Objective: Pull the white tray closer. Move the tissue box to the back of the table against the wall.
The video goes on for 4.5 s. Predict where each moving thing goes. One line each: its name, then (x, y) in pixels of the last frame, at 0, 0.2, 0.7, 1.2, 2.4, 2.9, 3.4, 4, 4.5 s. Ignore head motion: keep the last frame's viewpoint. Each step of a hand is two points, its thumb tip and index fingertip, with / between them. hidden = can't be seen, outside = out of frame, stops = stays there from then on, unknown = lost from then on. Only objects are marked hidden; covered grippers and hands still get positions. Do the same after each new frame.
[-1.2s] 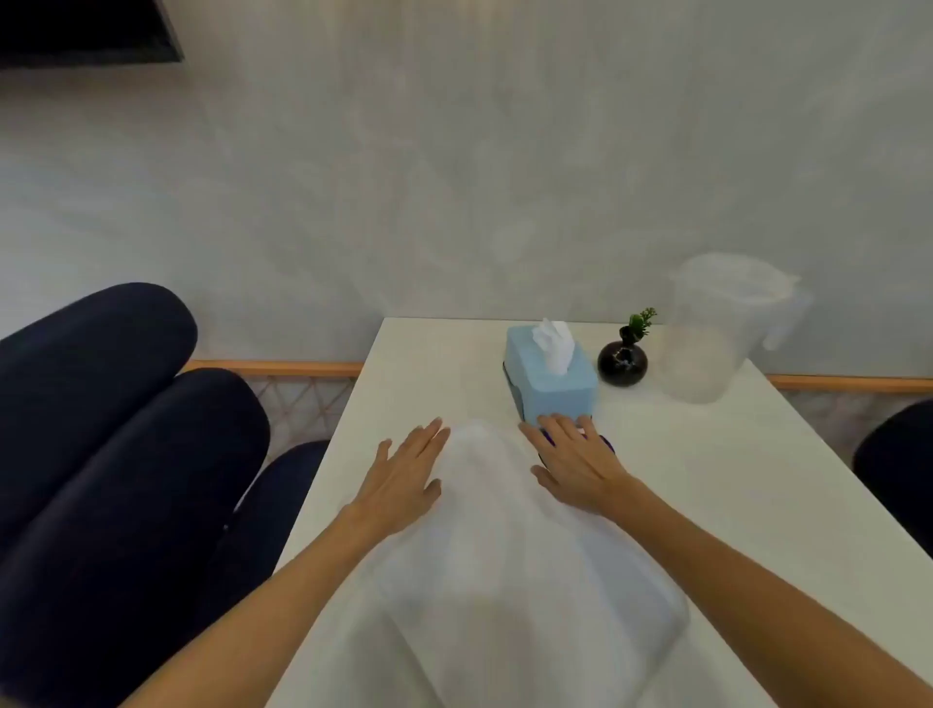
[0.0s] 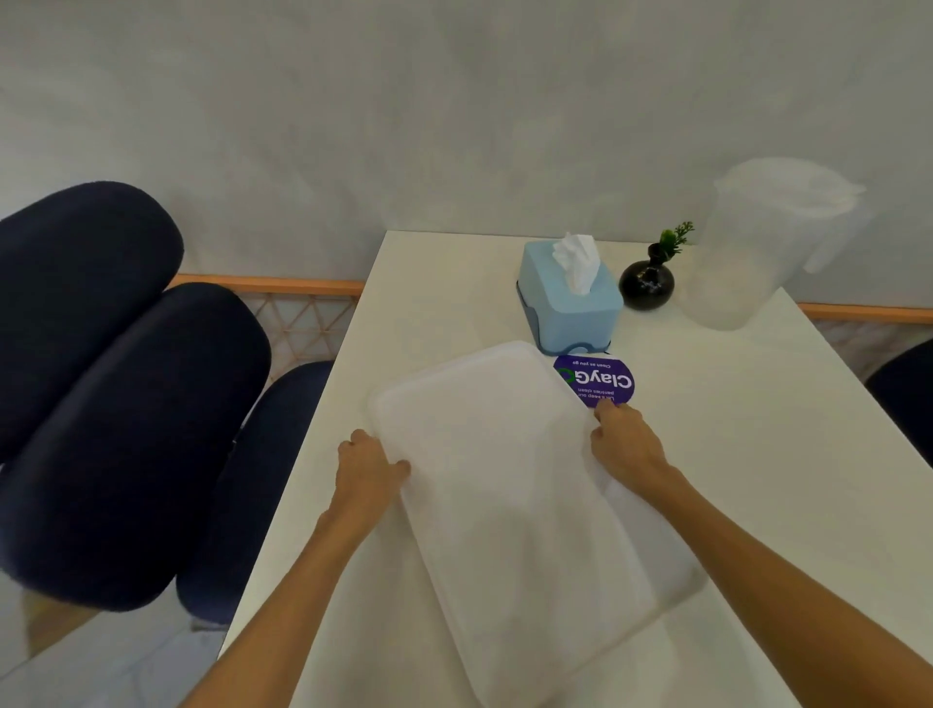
white plastic tray: (525, 504) (521, 510) (438, 456) (431, 429) (436, 403) stops
light blue tissue box: (570, 298) (570, 298) (570, 298) (570, 298) (570, 294) (555, 283) (522, 253) (444, 241) (442, 229)
left hand: (408, 465)/(375, 450) (405, 502)/(389, 477) (334, 416)/(342, 417) (336, 389)/(345, 386) (543, 242)/(533, 250) (512, 247)/(494, 263) (477, 227)/(466, 243) (407, 226)/(406, 246) (407, 208)/(402, 234)
right hand: (603, 430)/(605, 419) (602, 439)/(601, 432) (542, 426)/(545, 423) (524, 413)/(530, 408) (594, 300)/(603, 312) (610, 275)/(601, 283) (570, 251)/(570, 245) (487, 224)/(492, 226) (484, 207)/(491, 219)

